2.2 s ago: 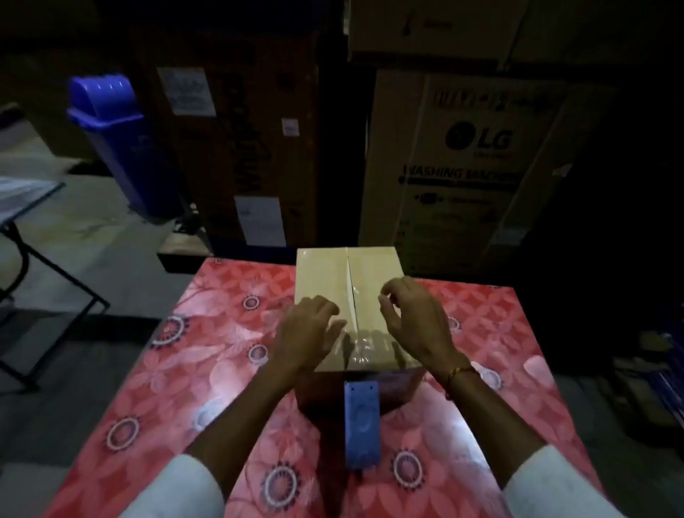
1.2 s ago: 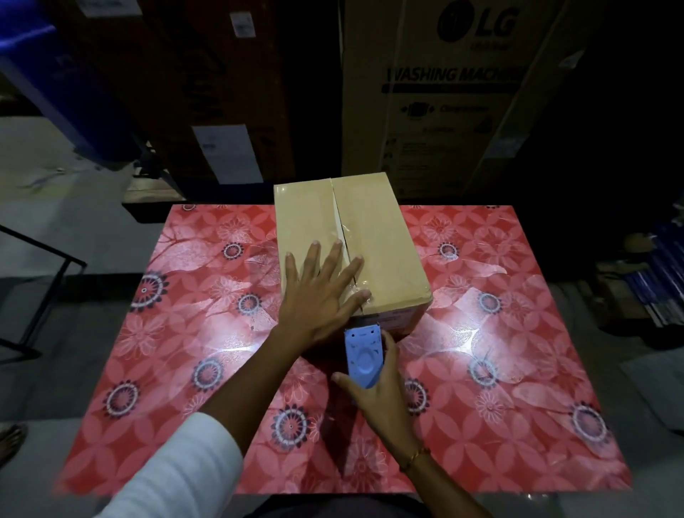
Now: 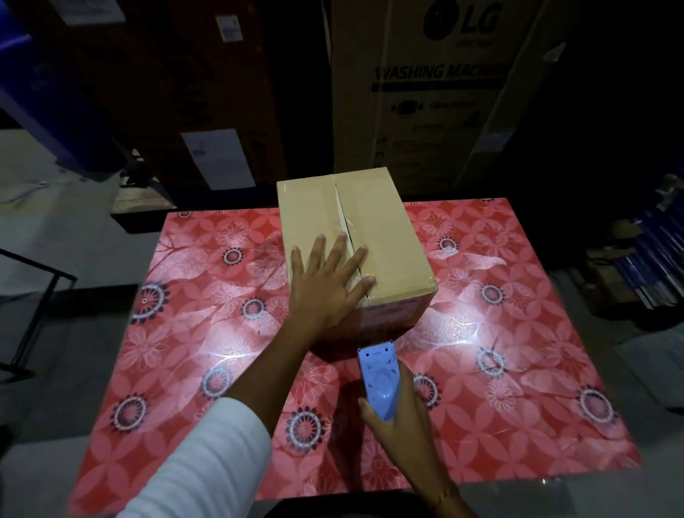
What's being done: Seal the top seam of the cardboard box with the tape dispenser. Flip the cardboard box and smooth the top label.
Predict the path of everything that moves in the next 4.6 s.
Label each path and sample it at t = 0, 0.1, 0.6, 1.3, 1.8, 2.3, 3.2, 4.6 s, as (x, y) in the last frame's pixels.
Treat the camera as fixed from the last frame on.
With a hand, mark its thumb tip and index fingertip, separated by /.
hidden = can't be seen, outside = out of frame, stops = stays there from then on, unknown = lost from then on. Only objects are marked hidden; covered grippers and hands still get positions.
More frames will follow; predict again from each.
blue tape dispenser with clear tape roll: (381, 381) (379, 378) (375, 375) (404, 404) (453, 408) (502, 385) (487, 376) (487, 376)
left hand: (370, 276)/(361, 242) (370, 276)/(360, 244) (378, 314)/(369, 256) (370, 326)/(362, 259) (451, 376)/(429, 365) (490, 361)/(471, 361) (337, 353)/(335, 353) (316, 198)/(311, 192)
right hand: (359, 403)/(388, 358) (359, 400)/(386, 358) (356, 380)/(385, 362) (389, 392)/(407, 380) (455, 376)/(442, 372) (501, 359)/(492, 371) (439, 308)/(444, 273) (418, 187)/(413, 184)

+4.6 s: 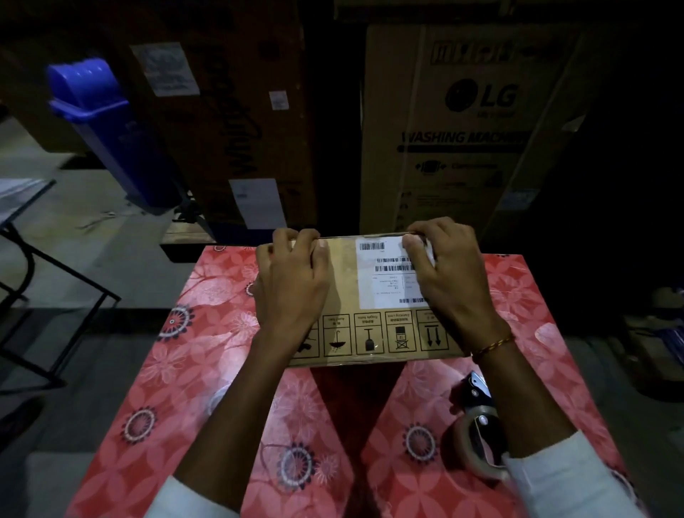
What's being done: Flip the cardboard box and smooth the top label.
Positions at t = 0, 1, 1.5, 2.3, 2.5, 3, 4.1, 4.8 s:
left hand: (320, 241)/(319, 236) (349, 239)/(332, 238) (348, 259)/(335, 229) (352, 248)/(330, 241) (355, 265)/(332, 232) (353, 246)/(330, 248) (363, 239)/(337, 249) (357, 242)/(336, 246)
right hand: (410, 238)/(408, 235) (360, 230)/(383, 239) (354, 257)/(383, 241) (362, 250)/(385, 244) (366, 250)/(381, 242) (365, 243)/(385, 241) (377, 239)/(382, 243) (412, 221)/(406, 248)

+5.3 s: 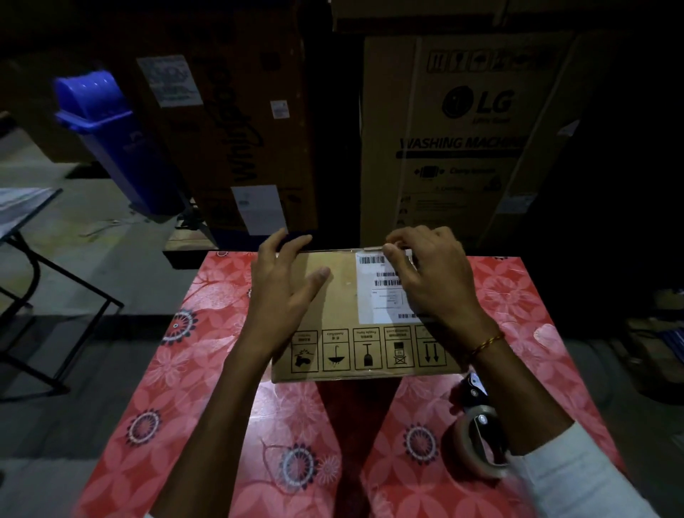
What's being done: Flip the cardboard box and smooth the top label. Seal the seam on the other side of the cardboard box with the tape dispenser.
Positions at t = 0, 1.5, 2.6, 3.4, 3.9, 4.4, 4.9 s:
small brown cardboard box: (363, 315) (365, 303) (366, 304) (379, 310) (379, 310) (379, 310) (367, 316)
blue tape dispenser with clear tape roll: (482, 430) (482, 430) (482, 430) (507, 425) (556, 398) (613, 322) (424, 275)
left hand: (325, 266)/(312, 238) (328, 322)/(318, 310) (342, 319)/(323, 299) (461, 402)/(452, 416) (484, 374)/(485, 391) (433, 298)/(420, 281) (339, 292)/(326, 279)
right hand: (388, 246)/(389, 241) (425, 328)/(428, 315) (384, 320)/(410, 290) (490, 428)/(493, 397) (495, 396)/(492, 393) (456, 321)/(456, 298) (389, 285)/(385, 271)

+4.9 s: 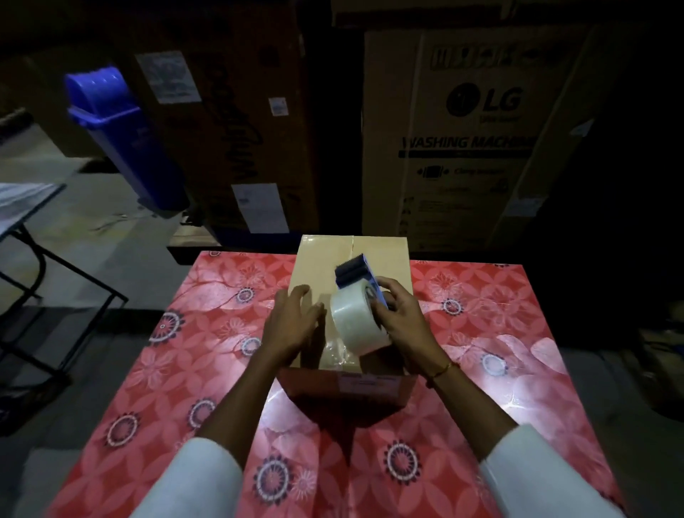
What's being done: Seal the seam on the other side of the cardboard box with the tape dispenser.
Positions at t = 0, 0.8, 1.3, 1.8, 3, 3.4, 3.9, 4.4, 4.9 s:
small brown cardboard box: (348, 326) (365, 363) (369, 378) stops
blue tape dispenser with clear tape roll: (359, 307) (300, 332) (348, 355) (364, 365) (345, 375) (351, 371) (357, 371) stops
left hand: (319, 301)/(308, 286) (320, 359)/(318, 333) (351, 315)/(359, 310) (370, 332)/(366, 319) (376, 340)/(381, 332) (387, 339)/(382, 327) (365, 309)/(366, 312) (358, 308)/(361, 313) (359, 303)/(364, 312)
right hand: (369, 296)/(367, 280) (357, 327)/(355, 306) (385, 344)/(385, 326) (426, 331)/(422, 333) (367, 312)/(371, 317) (371, 300)/(370, 303) (371, 301)/(371, 306) (382, 310)/(381, 304) (382, 310)/(381, 317)

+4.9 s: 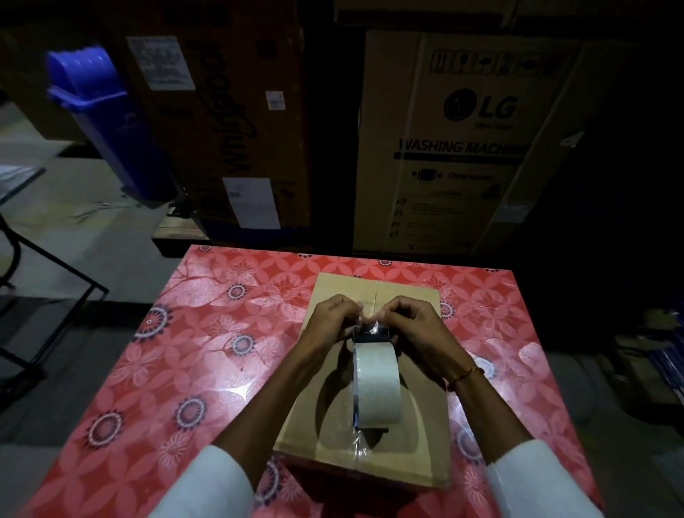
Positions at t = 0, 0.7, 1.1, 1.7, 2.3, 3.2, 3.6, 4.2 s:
left hand: (357, 304)/(361, 314) (356, 317)/(363, 317) (356, 318)/(363, 319) (361, 320)/(361, 324) (354, 327)/(355, 329) (362, 310)/(368, 323) (358, 316)/(365, 320) (365, 315)/(368, 324)

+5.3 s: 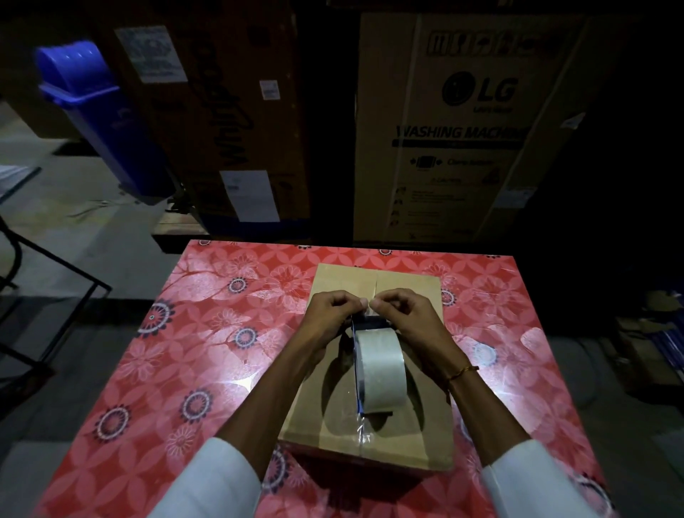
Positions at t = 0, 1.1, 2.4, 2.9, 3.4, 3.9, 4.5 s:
small brown cardboard box: (370, 368) (370, 368) (370, 368) (370, 368) (370, 368) (364, 364) (291, 347)
blue tape dispenser with clear tape roll: (379, 363) (379, 363) (378, 364) (370, 362) (379, 367) (413, 348) (334, 326)
left hand: (364, 300)/(368, 310) (369, 309)/(368, 314) (357, 300)/(363, 307) (342, 296)/(349, 302) (349, 283)/(363, 284) (377, 337)/(371, 304) (291, 298)/(295, 291)
right hand: (373, 300)/(371, 301) (378, 299)/(373, 309) (391, 322)/(383, 298) (366, 352)/(373, 310) (373, 353)/(371, 330) (413, 338)/(411, 317) (340, 319)/(337, 302)

